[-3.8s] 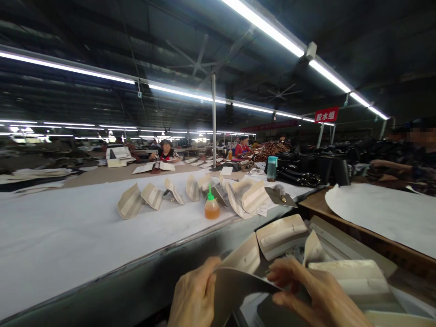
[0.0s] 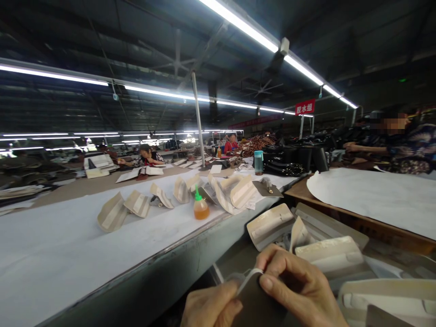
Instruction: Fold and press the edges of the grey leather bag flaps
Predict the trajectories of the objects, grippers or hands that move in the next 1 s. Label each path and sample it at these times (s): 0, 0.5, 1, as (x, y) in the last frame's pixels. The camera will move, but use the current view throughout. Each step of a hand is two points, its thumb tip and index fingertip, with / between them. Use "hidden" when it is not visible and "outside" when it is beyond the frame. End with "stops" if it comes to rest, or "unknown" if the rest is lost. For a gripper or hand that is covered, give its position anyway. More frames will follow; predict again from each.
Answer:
right hand: (263, 274)/(270, 290) (252, 280)/(258, 292) (250, 281)/(250, 294)

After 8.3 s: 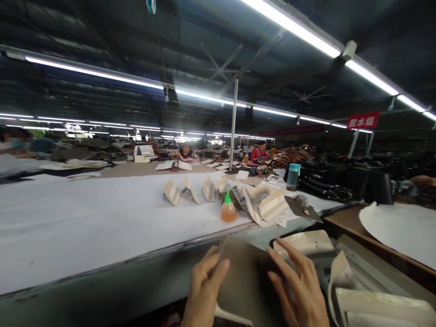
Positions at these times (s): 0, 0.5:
beige creased backing panel: (223, 250) (250, 254)
grey leather bag flap: (247, 282) (258, 294)
left hand: (231, 257)/(241, 259) (234, 269)/(235, 265)
right hand: (276, 270)/(268, 252) (289, 280)/(285, 283)

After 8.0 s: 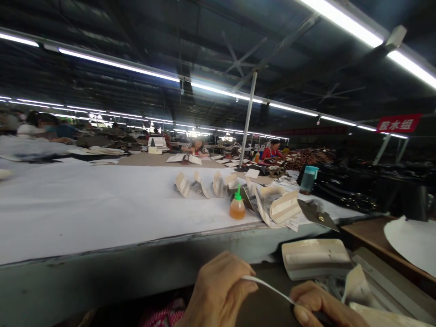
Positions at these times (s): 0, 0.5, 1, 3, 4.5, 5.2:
beige creased backing panel: hidden hidden hidden (288, 275) (311, 272) (309, 276)
grey leather bag flap: (266, 307) (282, 322) (277, 308) (300, 306) (308, 314) (314, 317)
left hand: (254, 281)/(258, 291) (257, 284)/(272, 297) (253, 289)/(266, 285) (234, 286)/(247, 297) (259, 282)/(257, 305) (280, 294)/(271, 317)

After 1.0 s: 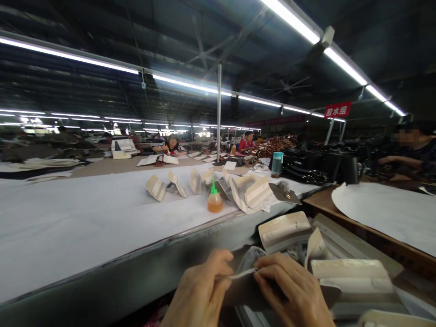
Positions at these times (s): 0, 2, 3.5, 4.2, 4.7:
beige creased backing panel: hidden (250, 256) (270, 247) (270, 251) (270, 253)
grey leather bag flap: (244, 289) (259, 281) (268, 285) (273, 286) (270, 288)
left hand: (223, 278)/(235, 270) (200, 282)/(213, 289) (225, 270)/(225, 293) (243, 276)/(238, 299) (238, 277)/(233, 299)

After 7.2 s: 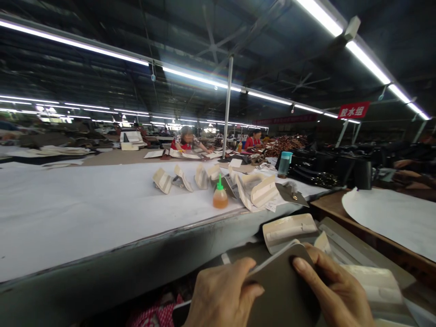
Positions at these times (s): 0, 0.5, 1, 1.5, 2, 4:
beige creased backing panel: (277, 253) (272, 259) (269, 263) hidden hidden hidden
grey leather bag flap: (283, 289) (279, 294) (275, 298) (277, 303) (278, 303) (276, 308)
left hand: (259, 286)/(255, 267) (254, 274)/(252, 297) (262, 280)/(253, 297) (262, 282)/(268, 288) (260, 278)/(264, 288) (269, 283)/(269, 297)
right hand: (293, 256)/(301, 277) (283, 268)/(293, 289) (279, 277)/(284, 298) (287, 282)/(290, 299) (293, 282)/(289, 268) (288, 285)/(287, 294)

